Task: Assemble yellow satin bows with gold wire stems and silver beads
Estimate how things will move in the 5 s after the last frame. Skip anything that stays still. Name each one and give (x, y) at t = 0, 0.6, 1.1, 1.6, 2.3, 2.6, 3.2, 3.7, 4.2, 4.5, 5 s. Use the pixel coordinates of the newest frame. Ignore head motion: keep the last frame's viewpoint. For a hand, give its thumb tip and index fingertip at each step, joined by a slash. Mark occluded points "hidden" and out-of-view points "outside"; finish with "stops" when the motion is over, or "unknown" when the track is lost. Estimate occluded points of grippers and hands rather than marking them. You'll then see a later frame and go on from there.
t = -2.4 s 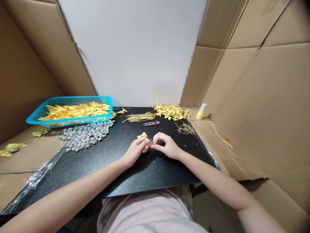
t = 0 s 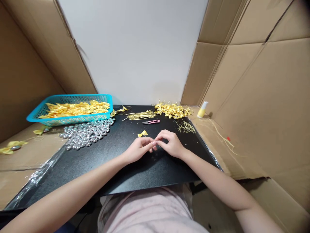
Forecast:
thin gold wire strand: (155, 142) (150, 143) (151, 142) (150, 145) (153, 146) (149, 146) (148, 147) (149, 148) (148, 148) (150, 144) (152, 137)
left hand: (157, 145)/(158, 148) (152, 139)/(153, 140) (150, 138)/(152, 139) (153, 141)/(154, 142) (154, 149)/(152, 153) (153, 144)/(151, 149) (149, 143)/(148, 149) (149, 145)/(145, 150) (151, 147)/(145, 151) (151, 138)/(149, 145) (148, 135)/(147, 143)
right hand: (155, 141)/(156, 145) (156, 143)/(157, 146) (156, 144)/(157, 147) (156, 144)/(157, 147) (155, 143)/(156, 145) (152, 147)/(154, 144) (152, 145)/(155, 146) (152, 144)/(155, 146) (152, 144)/(155, 147) (152, 144)/(156, 145) (160, 138)/(160, 135)

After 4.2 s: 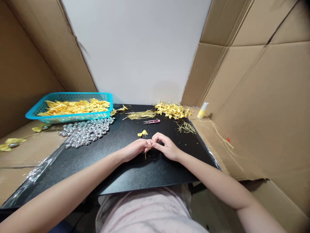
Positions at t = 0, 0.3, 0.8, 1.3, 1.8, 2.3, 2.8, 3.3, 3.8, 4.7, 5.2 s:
thin gold wire strand: (148, 148) (150, 144) (152, 137) (155, 142) (149, 145) (153, 138) (152, 142) (155, 148) (153, 140) (149, 146) (151, 144)
left hand: (151, 147)/(145, 151) (152, 137)/(149, 145) (148, 135)/(147, 143) (155, 143)/(157, 145) (154, 141)/(155, 143) (151, 137)/(153, 139) (153, 140)/(155, 141) (156, 147)/(153, 155) (150, 137)/(152, 139) (152, 141)/(151, 146) (149, 142)/(145, 149)
right hand: (152, 144)/(156, 147) (153, 143)/(157, 145) (160, 138)/(160, 134) (158, 143)/(158, 145) (157, 144)/(157, 147) (161, 141)/(159, 144) (157, 147)/(156, 151) (158, 142)/(157, 145) (155, 140)/(155, 143) (152, 147)/(154, 143) (153, 143)/(157, 145)

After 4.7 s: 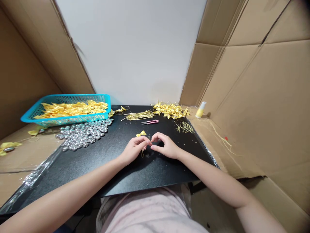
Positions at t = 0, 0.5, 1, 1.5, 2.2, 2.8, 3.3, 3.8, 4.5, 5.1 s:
thin gold wire strand: (147, 147) (149, 145) (148, 147) (149, 147) (149, 144) (152, 143) (152, 141) (153, 142) (153, 140) (153, 138)
left hand: (150, 141)/(150, 147) (148, 142)/(144, 150) (148, 148)/(142, 152) (151, 146)/(144, 151) (150, 146)/(144, 150) (152, 142)/(148, 149) (152, 141)/(151, 147) (152, 141)/(151, 147) (152, 141)/(151, 144) (151, 140)/(151, 143)
right hand: (151, 148)/(153, 144) (151, 143)/(155, 145) (149, 144)/(154, 146) (150, 143)/(153, 146) (150, 147)/(153, 146) (151, 143)/(155, 144) (153, 139)/(156, 141) (154, 140)/(155, 141) (155, 136)/(156, 137) (155, 138)/(155, 133)

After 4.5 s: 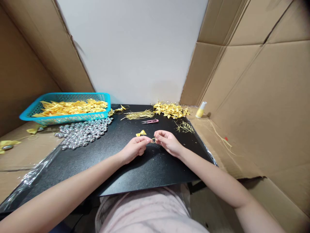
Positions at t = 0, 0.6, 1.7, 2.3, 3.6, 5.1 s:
left hand: (152, 140)/(151, 143) (151, 139)/(151, 143) (150, 139)/(148, 145) (147, 137)/(145, 141) (142, 139)/(140, 144) (154, 148)/(151, 155)
right hand: (155, 136)/(156, 136) (154, 137)/(155, 133) (151, 143)/(151, 143) (165, 128)/(164, 126) (158, 136)/(156, 138) (153, 142)/(154, 144)

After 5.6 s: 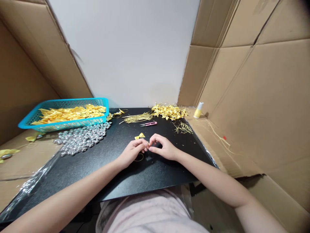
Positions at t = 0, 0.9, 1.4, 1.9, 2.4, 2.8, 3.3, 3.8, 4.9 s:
thin gold wire strand: (143, 153) (146, 146) (146, 143) (150, 145) (148, 146) (147, 146) (150, 144) stops
left hand: (148, 144)/(147, 150) (146, 139)/(148, 144) (141, 140)/(141, 143) (150, 144)/(149, 150) (150, 144)/(152, 144) (149, 145)/(150, 146) (150, 146)/(147, 152) (148, 142)/(150, 141) (149, 143)/(149, 148)
right hand: (149, 149)/(151, 148) (148, 146)/(152, 147) (154, 145)/(156, 146) (152, 146)/(154, 147) (150, 148)/(153, 149) (153, 145)/(154, 142) (152, 142)/(152, 145) (151, 146)/(151, 149) (151, 142)/(151, 146)

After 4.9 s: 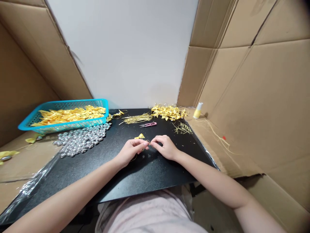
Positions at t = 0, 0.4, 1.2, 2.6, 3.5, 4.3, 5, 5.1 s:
thin gold wire strand: (150, 144) (149, 145) (151, 149) (148, 147) (149, 149) (147, 150) (147, 147) (147, 147)
left hand: (149, 143)/(148, 148) (149, 144)/(149, 148) (152, 150)/(151, 154) (148, 145)/(145, 152) (147, 150)/(144, 155) (146, 152)/(143, 157) (147, 147)/(142, 152) (147, 147)/(142, 152)
right hand: (151, 143)/(151, 147) (151, 147)/(151, 150) (152, 145)/(152, 148) (151, 144)/(154, 146) (150, 143)/(154, 146) (148, 145)/(151, 148) (149, 150)/(149, 148) (148, 150)/(149, 148)

